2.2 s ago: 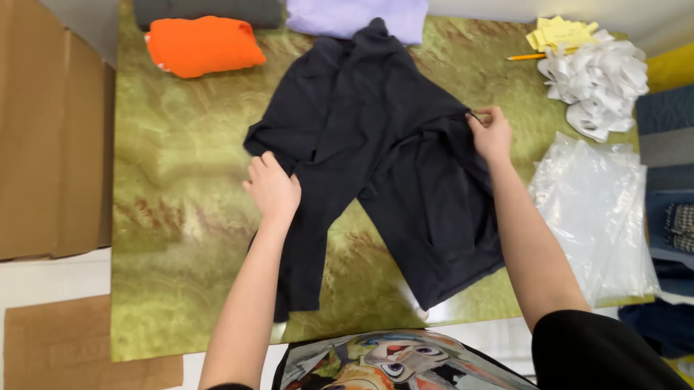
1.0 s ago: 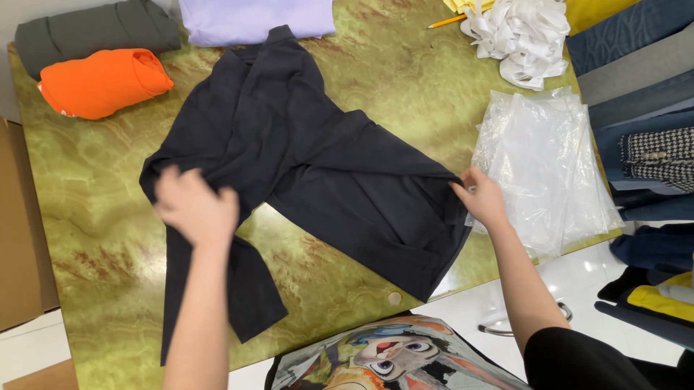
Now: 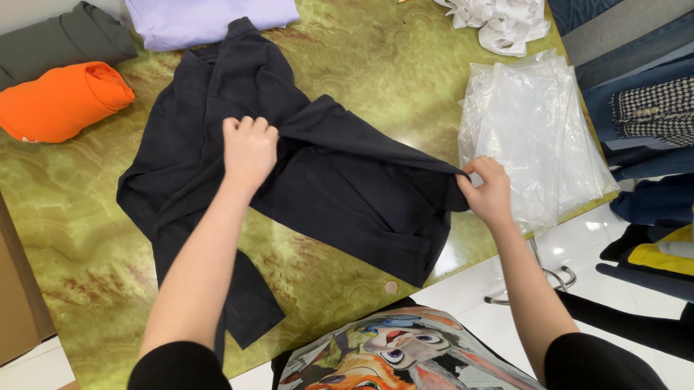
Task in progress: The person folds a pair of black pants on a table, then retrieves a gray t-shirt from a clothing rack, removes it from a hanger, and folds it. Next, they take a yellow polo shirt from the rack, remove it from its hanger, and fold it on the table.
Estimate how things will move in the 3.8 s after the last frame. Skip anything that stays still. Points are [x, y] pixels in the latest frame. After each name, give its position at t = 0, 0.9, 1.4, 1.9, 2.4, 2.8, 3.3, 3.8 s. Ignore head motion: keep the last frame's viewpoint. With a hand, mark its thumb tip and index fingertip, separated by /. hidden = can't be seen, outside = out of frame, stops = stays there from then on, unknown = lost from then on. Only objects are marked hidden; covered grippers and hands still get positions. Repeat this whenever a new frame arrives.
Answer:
black pants: [276, 163] [259, 174] [258, 173] [312, 180] [299, 188] [302, 189] [277, 173] [260, 178]
left hand: [278, 136]/[268, 142] [243, 192]/[237, 181] [260, 193]/[253, 184] [276, 204]/[276, 203] [241, 232]/[228, 238] [246, 289]/[229, 294] [181, 308]/[170, 316] [168, 286]/[163, 301]
right hand: [459, 175]/[465, 178] [405, 224]/[421, 212] [451, 183]/[447, 182] [505, 124]/[521, 112] [259, 133]/[261, 129] [253, 121]/[265, 117] [264, 90]/[270, 90] [226, 115]/[206, 94]

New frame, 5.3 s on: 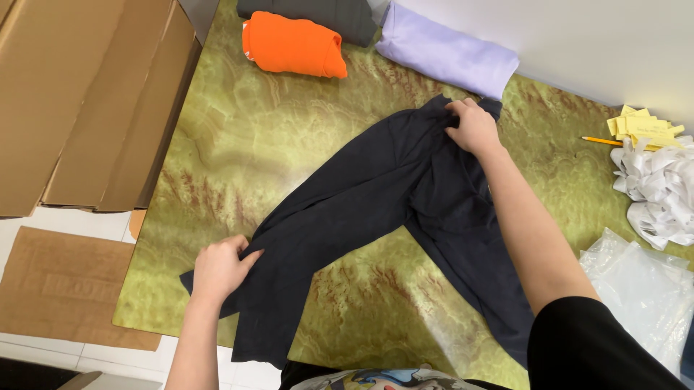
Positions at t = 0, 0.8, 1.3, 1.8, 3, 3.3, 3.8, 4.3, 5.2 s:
black pants: [418, 195] [408, 186] [402, 194] [408, 202] [411, 205] [418, 210] [455, 224] [493, 239] [493, 238]
left hand: [257, 255]/[245, 257] [239, 279]/[207, 293] [241, 309]/[226, 315] [224, 333]/[219, 337] [286, 312]/[276, 294] [343, 266]/[336, 247] [435, 264]/[433, 256] [404, 227]/[416, 197] [437, 173]/[453, 149]
right hand: [449, 132]/[448, 109] [459, 93]/[463, 94] [391, 148]/[394, 129] [349, 209]/[352, 188] [333, 264]/[334, 237] [364, 308]/[369, 256] [420, 293]/[439, 247] [538, 297]/[532, 281] [592, 340]/[588, 334]

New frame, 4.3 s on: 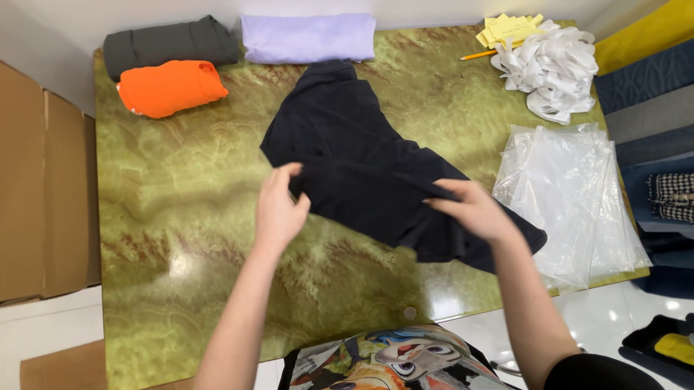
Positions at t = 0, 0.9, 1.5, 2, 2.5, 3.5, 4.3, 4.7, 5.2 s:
black pants: [374, 173] [407, 176] [407, 177] [384, 188] [318, 234] [316, 240] [345, 237] [351, 231] [357, 234]
left hand: [303, 196]/[300, 167] [335, 142]/[340, 117] [339, 127]/[311, 117] [308, 151]/[297, 152] [217, 252]/[209, 261] [186, 226]/[181, 234] [251, 250]/[234, 250] [253, 248]/[227, 236] [294, 262]/[279, 243]
right hand: [429, 203]/[418, 192] [523, 224]/[523, 221] [535, 221]/[528, 215] [525, 229]/[520, 223] [452, 194]/[456, 178] [448, 193]/[452, 177] [318, 235]/[311, 227] [312, 237]/[305, 230] [316, 234]/[310, 224]

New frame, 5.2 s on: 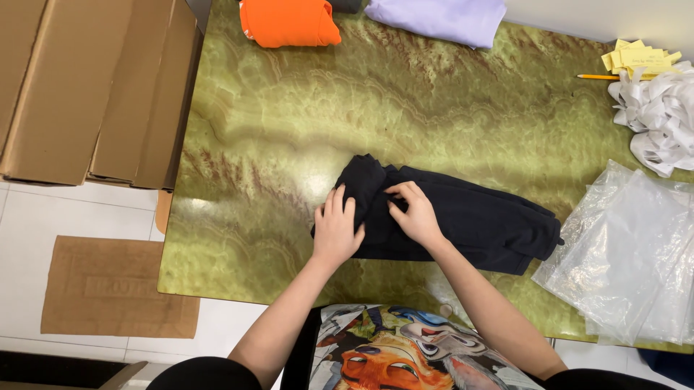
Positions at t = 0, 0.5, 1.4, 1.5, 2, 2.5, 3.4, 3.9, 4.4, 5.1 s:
black pants: [434, 217] [435, 218] [435, 208] [441, 208] [455, 182] [493, 149] [499, 159] [503, 152] [500, 163] [503, 169]
left hand: [361, 224]/[353, 202] [352, 218]/[345, 204] [352, 198]/[375, 192] [362, 198]/[380, 195] [364, 228]/[391, 211] [445, 235]/[450, 215] [450, 230]/[471, 215] [459, 228]/[479, 201] [452, 231]/[467, 215] [460, 217]/[489, 203]
right hand: [390, 204]/[387, 193] [358, 196]/[369, 187] [427, 205]/[452, 184] [445, 214]/[480, 196] [463, 182]/[481, 158] [475, 248]/[482, 212] [474, 244]/[485, 216] [479, 237]/[488, 212] [483, 244]/[489, 213] [479, 229]/[486, 212]

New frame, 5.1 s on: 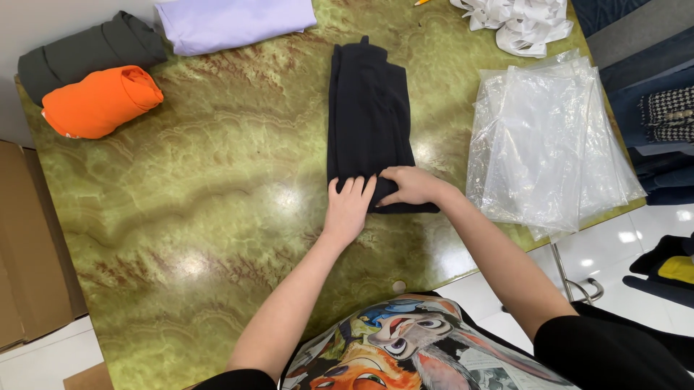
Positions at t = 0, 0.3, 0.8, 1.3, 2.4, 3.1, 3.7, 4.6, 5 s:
black pants: [372, 139] [375, 146] [376, 141] [378, 154] [382, 159] [384, 172] stops
left hand: [359, 202]/[373, 177] [361, 213]/[370, 191] [364, 204]/[381, 174] [363, 203]/[375, 187] [364, 204]/[375, 180] [365, 199]/[375, 182] [363, 194]/[377, 169] [365, 182]/[379, 164] [370, 171]/[388, 150]
right hand: [379, 205]/[382, 184] [382, 227]/[379, 186] [382, 201]/[383, 172] [383, 217]/[383, 180] [381, 211]/[386, 178] [386, 210]/[385, 174] [384, 202]/[387, 163] [381, 197]/[388, 157] [382, 194]/[390, 159]

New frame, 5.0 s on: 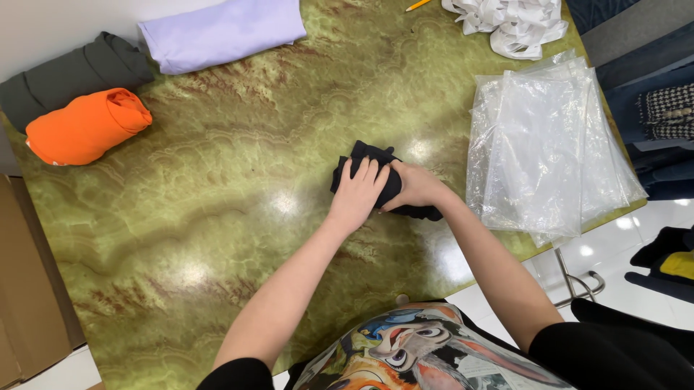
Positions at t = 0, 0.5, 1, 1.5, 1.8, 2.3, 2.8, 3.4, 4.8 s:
black pants: [387, 186] [390, 187] [388, 181] [305, 207] [248, 219] [153, 189] [108, 174] [104, 171] hidden
left hand: [369, 188]/[386, 167] [365, 193]/[379, 172] [370, 184]/[380, 165] [280, 229]/[279, 195] [229, 229]/[228, 207] [136, 198]/[128, 177] [98, 191]/[77, 164] [284, 254]/[246, 237] outside
right hand: [381, 212]/[388, 174] [381, 208]/[390, 167] [376, 207]/[379, 155] [318, 229]/[295, 189] [266, 241]/[241, 201] [219, 219]/[204, 174] [240, 211]/[235, 179] [269, 229]/[265, 202] outside

